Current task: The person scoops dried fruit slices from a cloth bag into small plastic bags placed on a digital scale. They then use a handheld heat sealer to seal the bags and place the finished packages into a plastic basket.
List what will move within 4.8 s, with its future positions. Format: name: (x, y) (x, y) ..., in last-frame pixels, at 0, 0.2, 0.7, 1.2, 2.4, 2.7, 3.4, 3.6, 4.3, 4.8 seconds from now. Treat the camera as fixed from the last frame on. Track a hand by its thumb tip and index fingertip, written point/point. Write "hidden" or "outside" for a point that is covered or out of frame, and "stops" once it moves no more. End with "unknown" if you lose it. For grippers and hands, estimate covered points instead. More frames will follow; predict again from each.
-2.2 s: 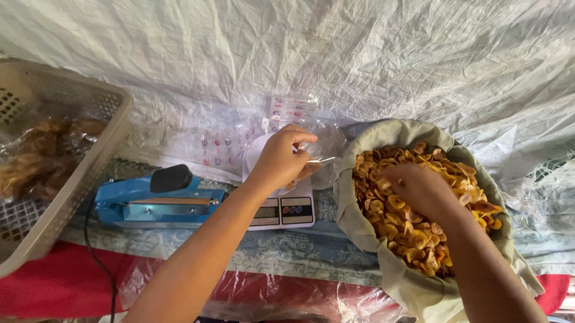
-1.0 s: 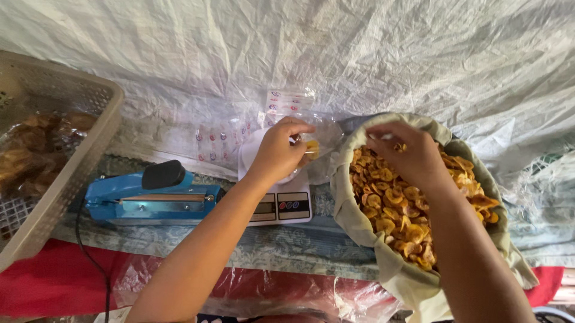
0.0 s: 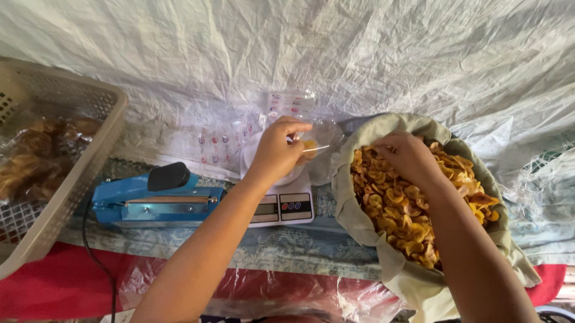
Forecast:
small clear plastic bag of dried fruit slices: (308, 149) (315, 149) (313, 145) (319, 148) (321, 157) (325, 156) (320, 156) (322, 157) (318, 155) (309, 151)
left hand: (298, 143)/(309, 127) (305, 145)/(318, 130) (305, 140)/(317, 124) (311, 144)/(321, 129) (313, 150)/(324, 135) (317, 152)/(326, 136) (314, 152)/(324, 137) (319, 156)/(326, 140) (310, 150)/(322, 136) (301, 139)/(315, 128)
right hand: (378, 153)/(374, 146) (355, 136)/(349, 125) (378, 178)/(373, 169) (370, 174)/(372, 167) (377, 152)/(377, 146) (341, 142)/(336, 132) (384, 153)/(380, 146) (350, 141)/(342, 133) (379, 152)/(378, 147) (324, 143)/(318, 139)

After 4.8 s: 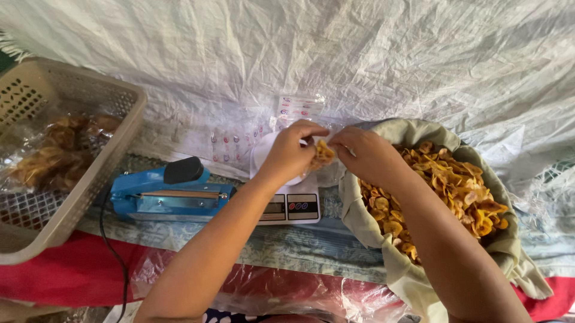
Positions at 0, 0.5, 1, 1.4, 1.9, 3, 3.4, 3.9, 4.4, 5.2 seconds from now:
small clear plastic bag of dried fruit slices: (322, 154) (307, 136) (298, 156) (300, 160) (321, 138) (307, 148) (306, 134) (304, 142) (293, 154) (293, 164)
left hand: (313, 143)/(328, 132) (298, 134)/(298, 133) (287, 166)/(294, 162) (293, 153)/(291, 155) (310, 125)/(322, 108) (292, 124)/(308, 119) (288, 121)/(298, 109) (289, 130)/(301, 120) (281, 153)/(294, 139) (284, 185)/(293, 177)
right hand: (336, 147)/(331, 143) (333, 138)/(325, 130) (319, 175)/(305, 170) (320, 220)/(303, 204) (315, 229)/(296, 206) (347, 142)/(336, 130) (328, 173)/(326, 170) (337, 144)/(313, 134) (316, 162)/(303, 146) (338, 190)/(322, 183)

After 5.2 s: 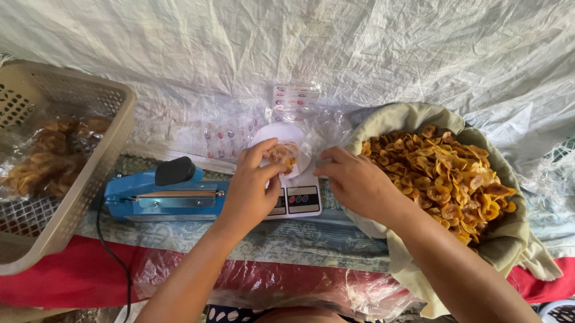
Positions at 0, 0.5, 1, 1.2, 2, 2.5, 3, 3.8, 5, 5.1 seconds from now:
small clear plastic bag of dried fruit slices: (284, 156) (282, 157) (304, 160) (301, 151) (305, 173) (312, 176) (308, 154) (299, 166) (257, 164) (261, 164)
left hand: (276, 179)/(285, 170) (267, 186)/(281, 172) (262, 158)/(272, 141) (268, 164)/(276, 150) (289, 178)/(283, 170) (301, 176)/(285, 172) (297, 130)/(284, 100) (276, 156)/(281, 148) (232, 150)/(247, 151) (237, 147)/(254, 147)
right hand: (333, 181)/(316, 174) (305, 177)/(290, 165) (333, 147)/(332, 146) (332, 158)/(327, 157) (331, 163)/(333, 159) (340, 162)/(331, 146) (339, 133)/(330, 131) (328, 164)/(323, 158) (281, 147)/(276, 130) (282, 155)/(266, 146)

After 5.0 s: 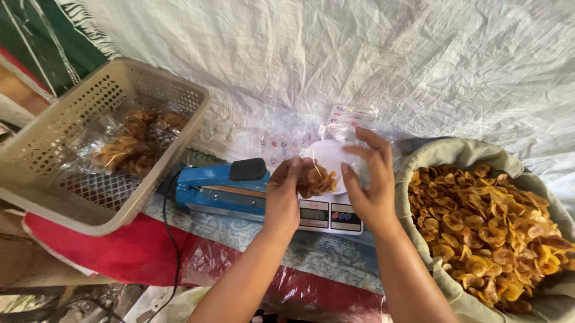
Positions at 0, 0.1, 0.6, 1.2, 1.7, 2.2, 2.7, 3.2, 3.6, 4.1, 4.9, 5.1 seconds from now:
small clear plastic bag of dried fruit slices: (315, 179) (320, 179) (323, 179) (335, 180) (311, 189) (320, 164) (220, 163) (221, 161) (220, 161) (217, 160) (213, 160) (212, 158)
left hand: (295, 162)/(308, 164) (301, 159)/(315, 162) (305, 155)/(315, 157) (327, 168)/(325, 166) (287, 166)/(298, 168) (266, 182)/(277, 168) (215, 222)/(212, 205) (230, 209)/(217, 193) (223, 201)/(211, 186) (225, 201)/(207, 188) (230, 201)/(199, 186) (230, 201)/(199, 185)
right hand: (346, 166)/(346, 150) (346, 174)/(333, 163) (347, 169)/(347, 149) (350, 165)/(347, 158) (328, 160)/(320, 161) (321, 138)/(316, 136) (242, 197)/(221, 190) (246, 206)/(226, 196) (245, 212)/(227, 199) (248, 202)/(231, 183) (224, 196)/(204, 181) (224, 197)/(203, 182)

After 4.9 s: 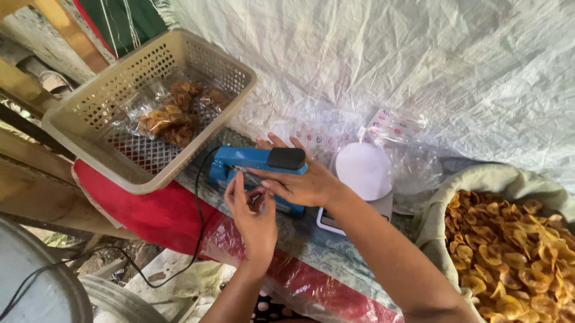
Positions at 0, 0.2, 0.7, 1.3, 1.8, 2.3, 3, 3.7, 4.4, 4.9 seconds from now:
left hand: (270, 191)/(243, 170) (270, 191)/(244, 169) (268, 193)/(238, 174) (273, 192)/(241, 173) (272, 194)/(239, 171) (272, 193)/(239, 170) (270, 187)/(256, 171) (272, 190)/(246, 170) (273, 194)/(238, 172) (276, 192)/(240, 170)
right hand: (266, 185)/(249, 166) (266, 186)/(249, 167) (270, 186)/(253, 167) (275, 191)/(260, 169) (291, 199)/(275, 180) (293, 196)/(278, 178) (293, 200)/(277, 180) (290, 193)/(277, 173) (265, 184)/(247, 164) (295, 175)/(282, 151)

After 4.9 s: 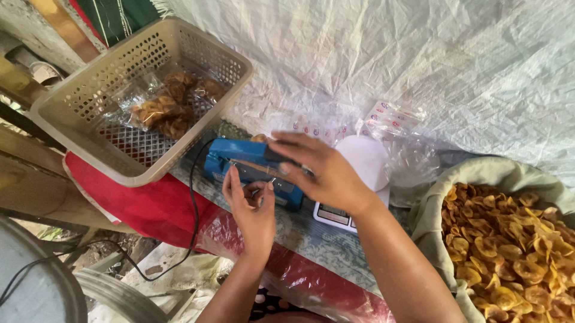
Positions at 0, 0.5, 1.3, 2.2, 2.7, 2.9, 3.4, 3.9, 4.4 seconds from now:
small clear plastic bag of dried fruit slices: (259, 140) (267, 148) (266, 146) (268, 148) (263, 147) (264, 146) (267, 148) stops
left hand: (270, 187)/(234, 165) (269, 188)/(232, 164) (264, 184)/(253, 177) (268, 184)/(257, 176) (269, 179)/(255, 170) (270, 180)/(257, 172) (271, 182)/(259, 176) (256, 184)/(245, 180) (261, 179)/(264, 188)
right hand: (289, 170)/(276, 146) (293, 185)/(283, 165) (295, 184)/(284, 166) (298, 186)/(286, 166) (296, 174)/(279, 155) (295, 175)/(279, 157) (298, 186)/(283, 165) (296, 187)/(285, 168) (295, 188)/(285, 171)

